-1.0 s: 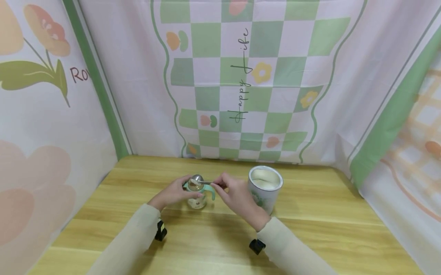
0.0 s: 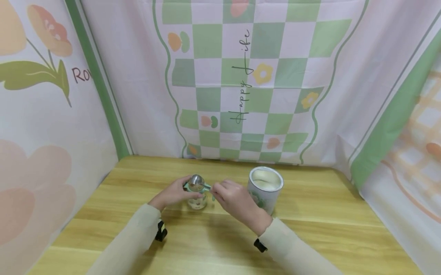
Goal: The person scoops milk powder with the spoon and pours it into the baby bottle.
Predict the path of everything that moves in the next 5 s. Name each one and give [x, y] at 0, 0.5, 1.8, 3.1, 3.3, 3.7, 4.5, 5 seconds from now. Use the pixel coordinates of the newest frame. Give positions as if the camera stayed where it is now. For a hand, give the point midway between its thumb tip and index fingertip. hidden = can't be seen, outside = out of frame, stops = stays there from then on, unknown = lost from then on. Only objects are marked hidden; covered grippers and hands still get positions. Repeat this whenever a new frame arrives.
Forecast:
metal measuring spoon: [204, 186] [204, 186] [214, 174] [262, 168] [267, 169] [273, 173] [273, 177] [272, 177]
left hand: [211, 187] [212, 187] [211, 187] [217, 181] [224, 176] [242, 174] [263, 181] [274, 181]
right hand: [222, 194] [220, 193] [238, 170] [284, 164] [290, 164] [295, 165] [288, 174] [285, 177]

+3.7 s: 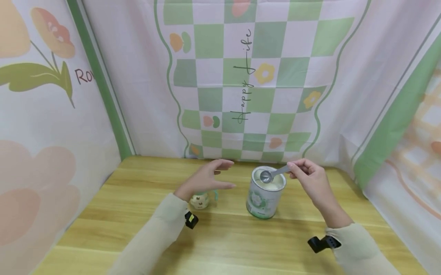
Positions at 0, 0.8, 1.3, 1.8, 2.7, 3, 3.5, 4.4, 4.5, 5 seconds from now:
metal measuring spoon: [276, 173] [275, 177] [274, 177] [273, 181] [269, 185] [268, 184] [273, 179] stops
left hand: [244, 174] [266, 181] [276, 181] stops
right hand: [297, 165] [290, 174] [287, 177] [284, 181] [278, 186] [278, 182] [286, 173] [292, 173] [293, 173] [296, 171]

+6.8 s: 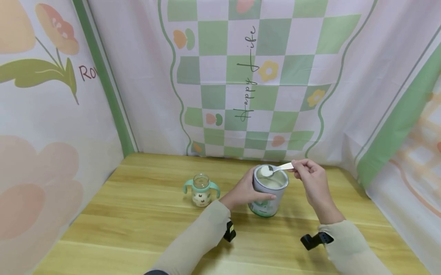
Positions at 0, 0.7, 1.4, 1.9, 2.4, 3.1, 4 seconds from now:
metal measuring spoon: [278, 169] [265, 164] [244, 164] [228, 165] [218, 168] [213, 172] [209, 177]
left hand: [278, 179] [264, 173] [239, 171] [222, 175] [214, 179] stops
right hand: [301, 163] [287, 159] [266, 158] [251, 161] [240, 166] [234, 171] [227, 178]

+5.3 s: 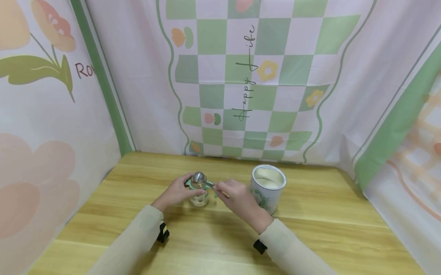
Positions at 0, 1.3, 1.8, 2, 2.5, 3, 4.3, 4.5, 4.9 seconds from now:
metal measuring spoon: [207, 183] [211, 173] [217, 170] [223, 169] [243, 167] [259, 166] [275, 177] stops
left hand: [212, 182] [211, 181] [212, 182] [212, 182] [213, 183] [217, 177] [260, 178] [264, 180] [274, 180]
right hand: [224, 191] [232, 171] [241, 165] [245, 163] [265, 160] [283, 160] [291, 173] [289, 174] [287, 175]

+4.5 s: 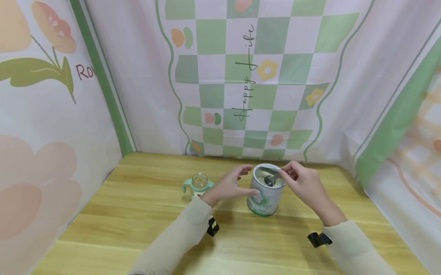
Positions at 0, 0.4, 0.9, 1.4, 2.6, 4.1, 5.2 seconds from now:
metal measuring spoon: [275, 177] [274, 178] [271, 179] [269, 180] [266, 179] [276, 175] [277, 171]
left hand: [265, 179] [275, 179] stops
right hand: [290, 173] [287, 174] [283, 175] [279, 178] [276, 175] [297, 168] [297, 166]

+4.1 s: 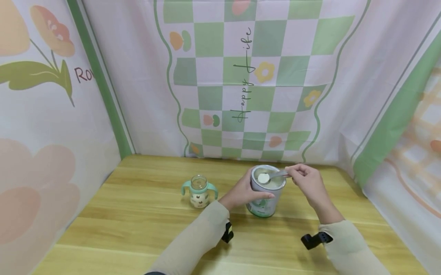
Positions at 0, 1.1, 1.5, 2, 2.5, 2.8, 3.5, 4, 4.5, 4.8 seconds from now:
metal measuring spoon: [274, 176] [275, 172] [274, 170] [268, 167] [257, 165] [248, 165] [229, 166] [218, 169] [210, 172] [209, 174]
left hand: [277, 180] [276, 179] [274, 178] [264, 175] [252, 171] [242, 168] [219, 175] [214, 181] stops
right hand: [295, 169] [296, 167] [295, 165] [289, 162] [278, 160] [269, 159] [250, 161] [238, 163] [230, 167] [226, 170]

